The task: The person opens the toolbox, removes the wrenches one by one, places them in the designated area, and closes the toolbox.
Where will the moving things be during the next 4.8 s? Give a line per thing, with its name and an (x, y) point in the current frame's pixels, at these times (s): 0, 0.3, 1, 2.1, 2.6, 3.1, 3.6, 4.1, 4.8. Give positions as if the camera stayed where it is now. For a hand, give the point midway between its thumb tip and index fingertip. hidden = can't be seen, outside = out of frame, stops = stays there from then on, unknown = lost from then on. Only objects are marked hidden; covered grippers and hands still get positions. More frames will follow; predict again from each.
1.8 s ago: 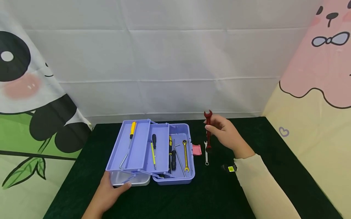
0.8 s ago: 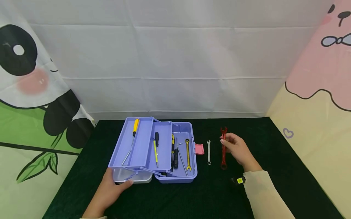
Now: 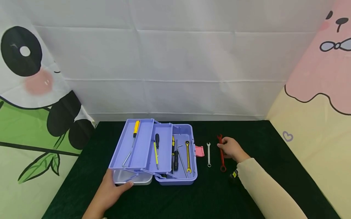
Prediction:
yellow wrench: (188, 157) (188, 157) (188, 157) (188, 157) (188, 157) (188, 157) (188, 157) (188, 167) (188, 168)
right hand: (214, 145) (212, 145) (214, 144) (191, 131) (178, 143) (174, 153) (177, 158) (179, 161) (180, 163)

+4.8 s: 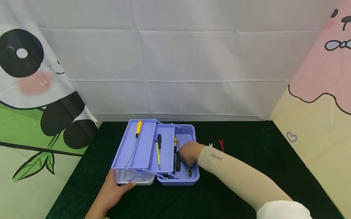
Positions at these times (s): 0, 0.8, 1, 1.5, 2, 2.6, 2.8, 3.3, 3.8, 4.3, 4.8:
yellow wrench: (190, 168) (184, 161) (184, 158) (187, 153) (203, 148) (218, 144) (226, 142) (238, 144) (239, 151) (239, 156) (237, 156)
right hand: (182, 163) (183, 160) (183, 156) (185, 153) (196, 151) (212, 145) (219, 142) (231, 141) (232, 146) (231, 151) (231, 151)

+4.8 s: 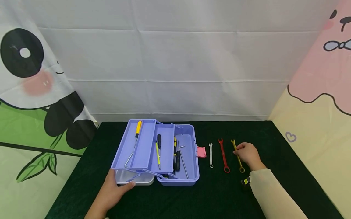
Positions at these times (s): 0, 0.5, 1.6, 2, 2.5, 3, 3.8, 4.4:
left hand: (122, 170) (122, 170) (122, 170) (122, 170) (122, 170) (122, 169) (120, 166) (121, 162)
right hand: (230, 151) (231, 151) (220, 148) (204, 153) (191, 163) stops

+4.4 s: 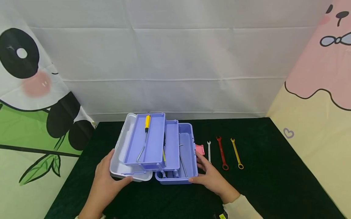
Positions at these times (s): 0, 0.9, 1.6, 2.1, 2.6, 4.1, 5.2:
purple toolbox with white lid: (162, 150) (165, 148) (171, 148) (173, 149) (174, 149) (176, 150) (177, 151)
left hand: (119, 162) (142, 157) (158, 159) (171, 163) (182, 169) (189, 174) (154, 160)

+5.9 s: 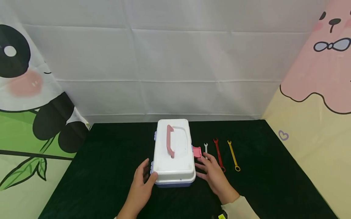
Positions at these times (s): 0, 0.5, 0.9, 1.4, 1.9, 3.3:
right hand: (197, 153) (198, 148) (198, 146) (195, 142) (192, 141) (186, 143)

